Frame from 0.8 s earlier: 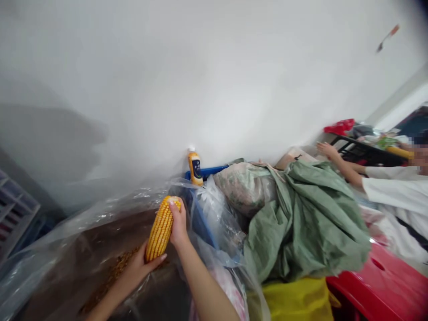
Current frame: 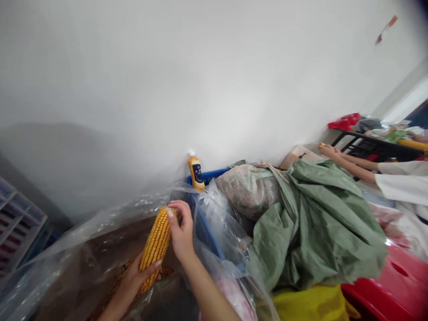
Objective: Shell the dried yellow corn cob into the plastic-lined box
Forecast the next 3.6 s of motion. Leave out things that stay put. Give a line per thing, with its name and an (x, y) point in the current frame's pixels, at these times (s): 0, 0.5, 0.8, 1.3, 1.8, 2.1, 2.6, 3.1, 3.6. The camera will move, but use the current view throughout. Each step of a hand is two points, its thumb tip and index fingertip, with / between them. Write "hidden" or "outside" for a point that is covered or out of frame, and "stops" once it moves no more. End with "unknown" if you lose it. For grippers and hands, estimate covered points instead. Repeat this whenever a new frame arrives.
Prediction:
dried yellow corn cob: (156, 247) (157, 245) (155, 245) (149, 245) (165, 241) (164, 241) (171, 237) (174, 236) (156, 243)
left hand: (161, 258)/(157, 252) (159, 258)/(158, 249) (157, 257)/(155, 250) (151, 250)/(151, 243) (147, 254)/(152, 247) (147, 266)/(154, 257) (150, 270)/(154, 254) (151, 268)/(158, 248) (158, 264)/(152, 248)

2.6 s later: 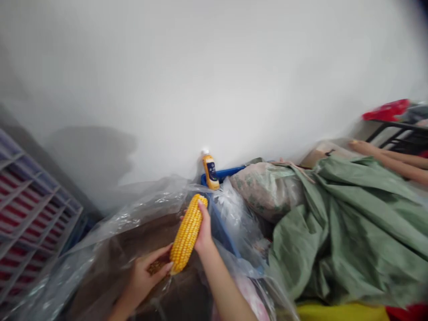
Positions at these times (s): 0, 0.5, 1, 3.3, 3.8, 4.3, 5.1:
dried yellow corn cob: (187, 234) (190, 233) (173, 238) (184, 231) (184, 234) (174, 240) (157, 245)
right hand: (199, 203)/(188, 209) (205, 205)/(190, 203) (183, 214)/(184, 206) (194, 209)/(196, 197) (191, 212)/(192, 200) (183, 214)/(183, 204) (167, 221)/(169, 210)

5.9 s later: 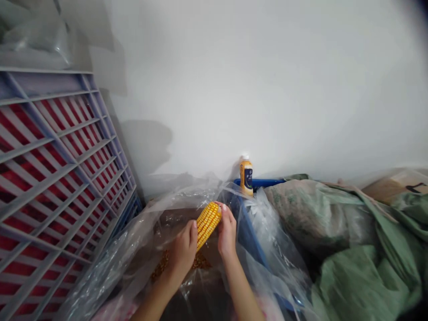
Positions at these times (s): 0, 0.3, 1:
left hand: (194, 225)/(199, 230) (193, 227)/(195, 226) (186, 228)/(187, 227)
right hand: (224, 208)/(216, 205) (218, 209)/(213, 208) (213, 209)/(209, 208)

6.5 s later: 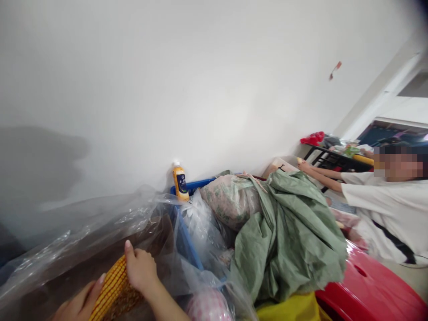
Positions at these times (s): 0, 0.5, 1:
dried yellow corn cob: (114, 285) (118, 288) (116, 294)

